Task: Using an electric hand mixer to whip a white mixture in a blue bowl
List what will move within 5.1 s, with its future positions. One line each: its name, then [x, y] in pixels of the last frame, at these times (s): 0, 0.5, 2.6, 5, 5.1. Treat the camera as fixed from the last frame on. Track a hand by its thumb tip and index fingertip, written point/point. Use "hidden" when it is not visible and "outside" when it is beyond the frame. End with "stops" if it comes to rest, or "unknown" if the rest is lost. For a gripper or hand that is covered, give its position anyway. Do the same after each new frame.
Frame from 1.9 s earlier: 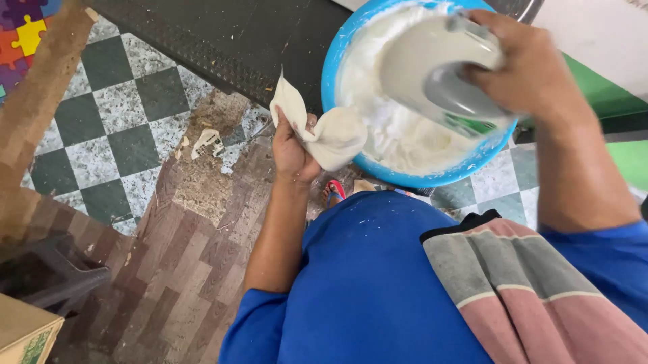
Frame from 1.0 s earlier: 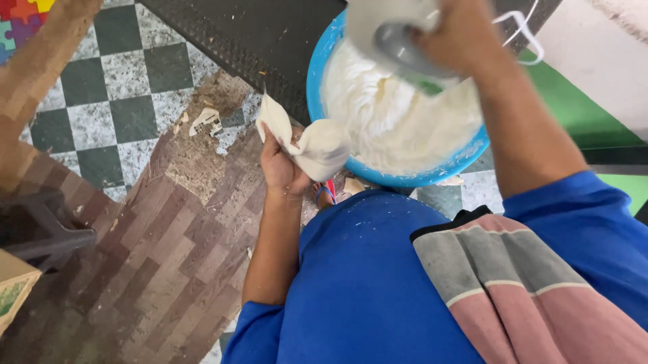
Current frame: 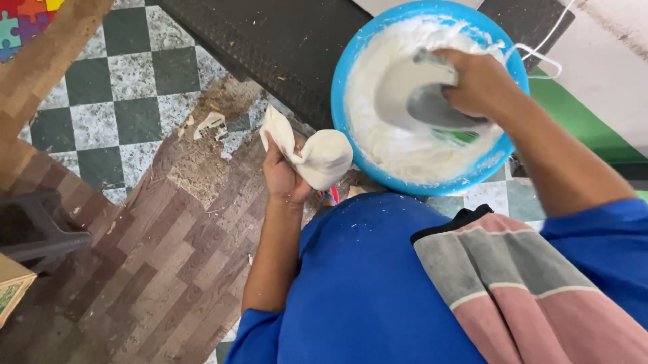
white and grey electric hand mixer: [425, 97] [458, 89] hidden [472, 66] [477, 98]
clear plastic bag of white powder: [310, 154] [282, 148] [294, 201] [336, 164] [340, 160]
left hand: [267, 133]/[292, 152] [241, 127]/[266, 141] [248, 191]/[271, 193] [296, 146]/[315, 131] [300, 144]/[320, 131]
right hand: [448, 89]/[433, 52] [491, 79]/[473, 40] unknown

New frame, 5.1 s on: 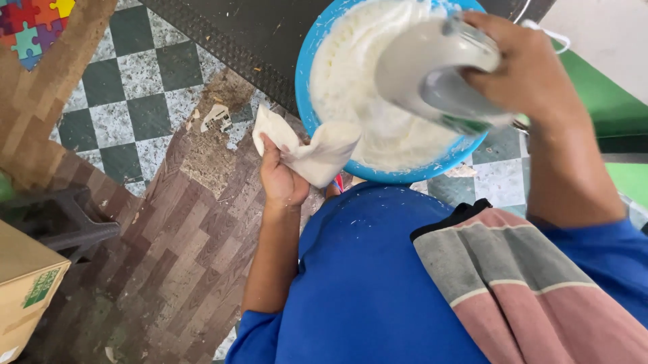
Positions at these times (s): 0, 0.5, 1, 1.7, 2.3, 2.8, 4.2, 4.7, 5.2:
white and grey electric hand mixer: [437, 77] [497, 91] [506, 101] [502, 97] [503, 92] [500, 92] hidden hidden [466, 53]
clear plastic bag of white powder: [308, 150] [324, 92] [363, 65] [379, 81] [368, 84] [386, 90] [301, 129] [299, 132] [309, 139]
left hand: [264, 136]/[285, 122] [328, 94]/[337, 89] [365, 69]/[370, 83] [377, 76]/[380, 60] [359, 76]/[368, 47] [365, 92]/[382, 60] [273, 112]/[286, 109] [275, 116]/[280, 107] [279, 124]/[291, 115]
right hand: [475, 70]/[462, 28] [519, 95]/[532, 50] [521, 107]/[547, 63] [517, 103]/[542, 57] [516, 98]/[544, 53] [513, 98]/[541, 53] unknown

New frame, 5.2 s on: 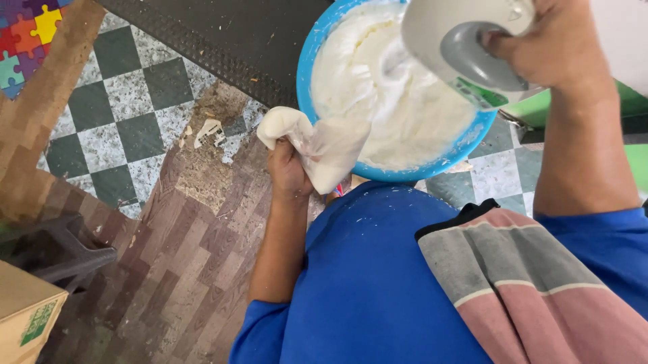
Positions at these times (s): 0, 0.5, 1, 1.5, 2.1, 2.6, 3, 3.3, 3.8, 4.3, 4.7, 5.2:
white and grey electric hand mixer: [468, 47] [379, 37] [381, 53] [401, 87] [448, 70] [467, 42] [401, 73] [354, 94] [386, 66] [415, 40] [436, 22] [409, 26]
clear plastic bag of white powder: [314, 144] [308, 155] [285, 151] [275, 139] [274, 137] [287, 141] [282, 173] [280, 181] [290, 165] [289, 150] [284, 150] [283, 154]
left hand: [283, 131]/[294, 121] [277, 147]/[288, 139] [255, 140]/[266, 136] [247, 125]/[259, 121] [249, 124]/[260, 120] [262, 131]/[271, 124] [254, 169]/[262, 158] [249, 181]/[260, 167] [260, 159]/[270, 148] [259, 145]/[272, 134] [254, 142]/[264, 131] [252, 148]/[262, 140]
right hand: [491, 40]/[483, 20] [392, 34]/[405, 18] [393, 51]/[388, 4] [414, 80]/[409, 41] [462, 54]/[460, 18] [489, 30]/[489, 2] unknown

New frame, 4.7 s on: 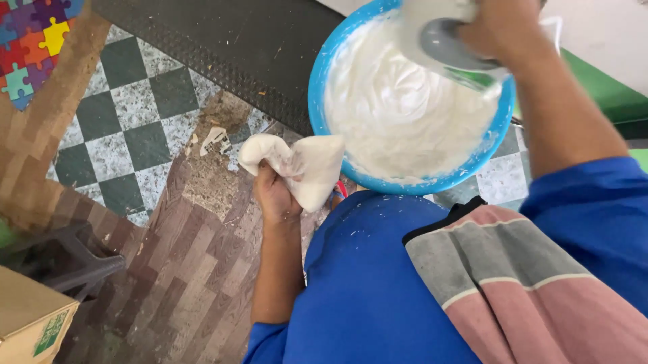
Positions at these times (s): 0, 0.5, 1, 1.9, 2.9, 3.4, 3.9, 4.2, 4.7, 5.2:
white and grey electric hand mixer: [448, 36] [422, 43] [408, 75] [450, 54] [505, 64] [458, 117] [443, 61] [517, 39] [536, 99] [531, 106]
clear plastic bag of white powder: [296, 164] [294, 168] [297, 177] [295, 180] [298, 176] [306, 172] [314, 169] [325, 158] [386, 101] [419, 99]
left hand: [266, 157]/[275, 146] [264, 163]/[274, 155] [267, 171]/[278, 163] [267, 176]/[275, 164] [267, 170]/[279, 162] [275, 165]/[287, 157] [286, 161]/[295, 156] [304, 146]/[306, 140] [371, 95]/[380, 65] [410, 92]/[419, 68]
right hand: [450, 32]/[465, 4] [422, 33]/[438, 21] [410, 47]/[423, 68] [468, 44]/[459, 9] [534, 39]/[517, 6] [493, 110]/[461, 74] [477, 55]/[469, 24] [549, 38]/[571, 21] [561, 101]/[563, 62] [548, 108]/[558, 67]

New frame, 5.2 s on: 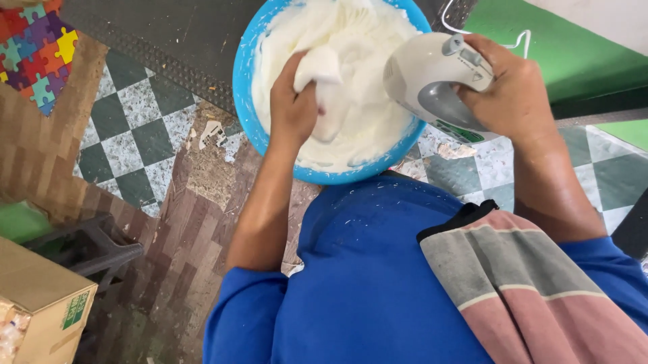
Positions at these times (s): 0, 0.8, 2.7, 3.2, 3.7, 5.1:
white and grey electric hand mixer: [441, 85] [443, 79] [337, 97] hidden hidden [353, 15]
clear plastic bag of white powder: [324, 87] [363, 95] [216, 119] [229, 147] [224, 169] [224, 135]
left hand: [312, 80]/[320, 54] [349, 92]/[366, 65] [207, 109]/[209, 93] [210, 141]/[213, 122] [203, 164]/[206, 145] [205, 125]/[220, 110]
right hand: [459, 87]/[462, 40] [462, 80]/[469, 33] [354, 87]/[340, 41] unknown

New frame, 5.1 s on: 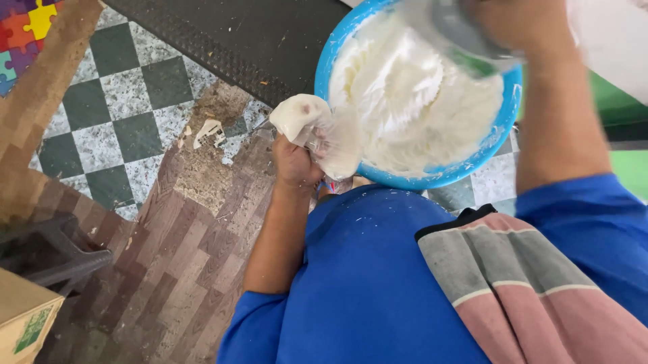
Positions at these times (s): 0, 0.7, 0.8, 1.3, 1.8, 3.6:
white and grey electric hand mixer: [456, 28] [434, 93] [475, 51] [439, 39] [411, 64] [363, 33]
clear plastic bag of white powder: [316, 131] [301, 122] [299, 121] [306, 113] [317, 120] [286, 159]
left hand: [299, 119]/[315, 105] [287, 111]/[297, 97] [280, 105]/[297, 96] [290, 97]/[305, 89] [307, 103]/[316, 91] [268, 150]/[279, 132]
right hand: [461, 6]/outside [456, 76]/[446, 39] [498, 31]/[501, 3] [443, 29]/[462, 17] [433, 66]/[419, 24] [383, 19]/outside

